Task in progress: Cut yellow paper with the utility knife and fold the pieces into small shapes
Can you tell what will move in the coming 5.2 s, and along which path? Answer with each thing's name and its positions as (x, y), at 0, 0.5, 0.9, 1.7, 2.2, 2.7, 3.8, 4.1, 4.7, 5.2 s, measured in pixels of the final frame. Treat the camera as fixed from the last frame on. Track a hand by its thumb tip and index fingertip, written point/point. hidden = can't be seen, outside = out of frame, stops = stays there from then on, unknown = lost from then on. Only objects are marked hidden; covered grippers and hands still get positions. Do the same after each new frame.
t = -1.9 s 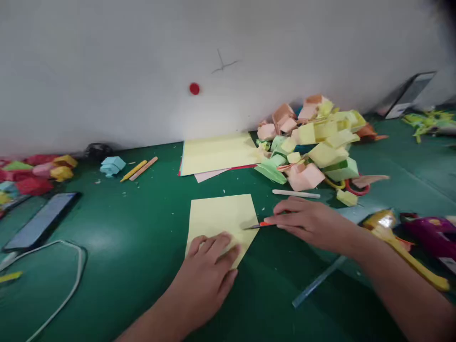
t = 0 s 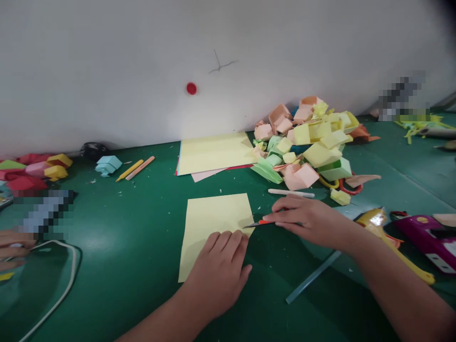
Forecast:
yellow paper sheet with a folded corner: (215, 234) (215, 233) (215, 233) (215, 232) (216, 232) (215, 233) (215, 233) (216, 233) (240, 236) (248, 241)
orange utility knife: (274, 221) (273, 221) (275, 221) (277, 220) (280, 220) (282, 220) (288, 219) (292, 212) (288, 196) (263, 218)
left hand: (249, 263)/(249, 239) (250, 263)/(253, 236) (248, 262)/(253, 235) (248, 262)/(253, 235) (248, 262)/(253, 235) (248, 262)/(253, 235) (247, 262)/(252, 235) (248, 262)/(253, 235) (243, 273)/(249, 259) (240, 275)/(252, 263)
right hand: (279, 221)/(262, 221) (279, 221)/(262, 221) (280, 222)/(263, 221) (283, 220)/(267, 220) (285, 219)/(270, 220) (286, 219)/(271, 219) (291, 219)/(274, 218) (293, 212)/(278, 209) (289, 197)/(277, 191) (267, 218)/(256, 214)

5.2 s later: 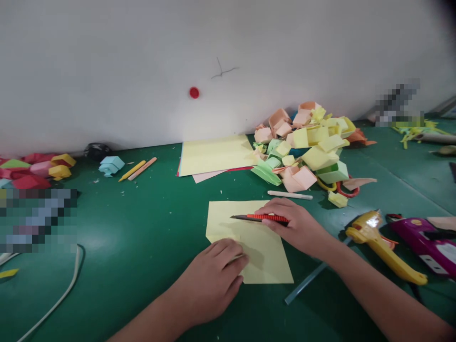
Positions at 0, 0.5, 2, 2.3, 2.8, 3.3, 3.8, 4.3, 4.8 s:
yellow paper sheet with a folded corner: (248, 241) (224, 233) (216, 266) (215, 260) stops
orange utility knife: (262, 219) (267, 212) (269, 224) (265, 232) (252, 239) (246, 241) stops
left hand: (239, 274)/(252, 263) (220, 257)/(235, 255) (222, 244)/(229, 232) (219, 238)/(223, 224) (219, 232)/(229, 231) stops
right hand: (266, 219)/(255, 215) (270, 213)/(262, 208) (272, 223)/(261, 223) (270, 233)/(260, 232) (259, 239)/(243, 237) (254, 241)/(241, 238) stops

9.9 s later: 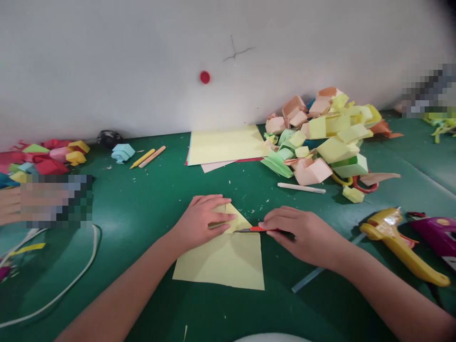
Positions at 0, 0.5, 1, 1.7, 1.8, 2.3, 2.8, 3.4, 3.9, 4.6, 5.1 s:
orange utility knife: (265, 230) (264, 228) (258, 230) (256, 232) (256, 232) (255, 233) (257, 232) (260, 232) (262, 231) (265, 230) (267, 230)
right hand: (273, 229)/(262, 232) (274, 228)/(263, 228) (267, 231)/(255, 230) (266, 232)/(255, 231) (265, 232)/(255, 232) (264, 233)/(253, 232) (266, 233)/(256, 236) (267, 233)/(259, 236) (269, 231)/(260, 235) (272, 231)/(263, 235) (274, 230)/(265, 234)

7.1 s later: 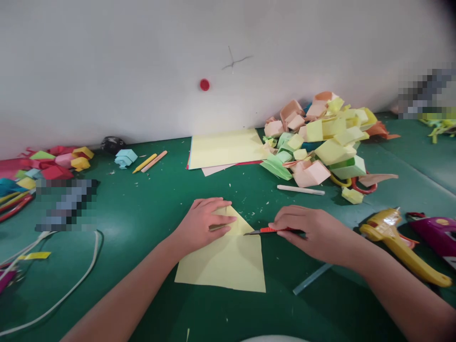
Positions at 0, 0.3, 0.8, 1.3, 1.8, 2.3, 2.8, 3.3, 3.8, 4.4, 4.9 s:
orange utility knife: (274, 230) (276, 230) (277, 231) (279, 231) (281, 230) (284, 230) (286, 229) (290, 229) (295, 229) (299, 205) (286, 205)
right hand: (280, 230)/(274, 236) (283, 229)/(277, 236) (284, 230)/(276, 235) (284, 229)/(282, 237) (287, 230)/(281, 235) (290, 229)/(285, 236) (292, 229)/(290, 236) (296, 229)/(296, 237) (300, 230)/(299, 237) (296, 211)/(288, 199) (293, 218)/(276, 195)

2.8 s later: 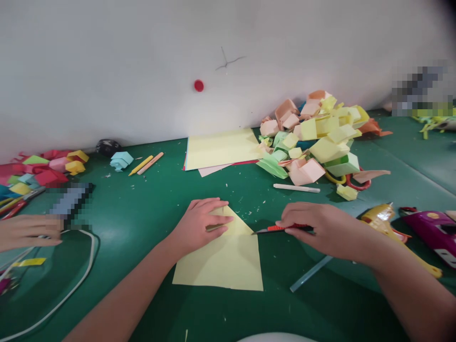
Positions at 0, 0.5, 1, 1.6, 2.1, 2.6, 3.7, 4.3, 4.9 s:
yellow paper sheet with a folded corner: (218, 248) (218, 248) (217, 249) (217, 249) (222, 252) (222, 253) (224, 253) (226, 262) (232, 275)
orange utility knife: (282, 228) (286, 228) (291, 227) (294, 203) (282, 203) (278, 201) (278, 205) stops
left hand: (225, 226)/(233, 222) (226, 226)/(233, 222) (226, 226)/(233, 222) (224, 226)/(234, 221) (222, 228)/(230, 220) (223, 232)/(232, 225) (227, 234)/(231, 220) (235, 234)/(236, 236) (239, 242)/(241, 245)
right hand: (288, 227)/(286, 235) (292, 227)/(292, 235) (295, 228)/(295, 235) (292, 209)/(284, 198) (289, 216)/(272, 194) (286, 213)/(263, 199) (249, 238)/(237, 225) (246, 235)/(239, 232) (250, 240)/(246, 243)

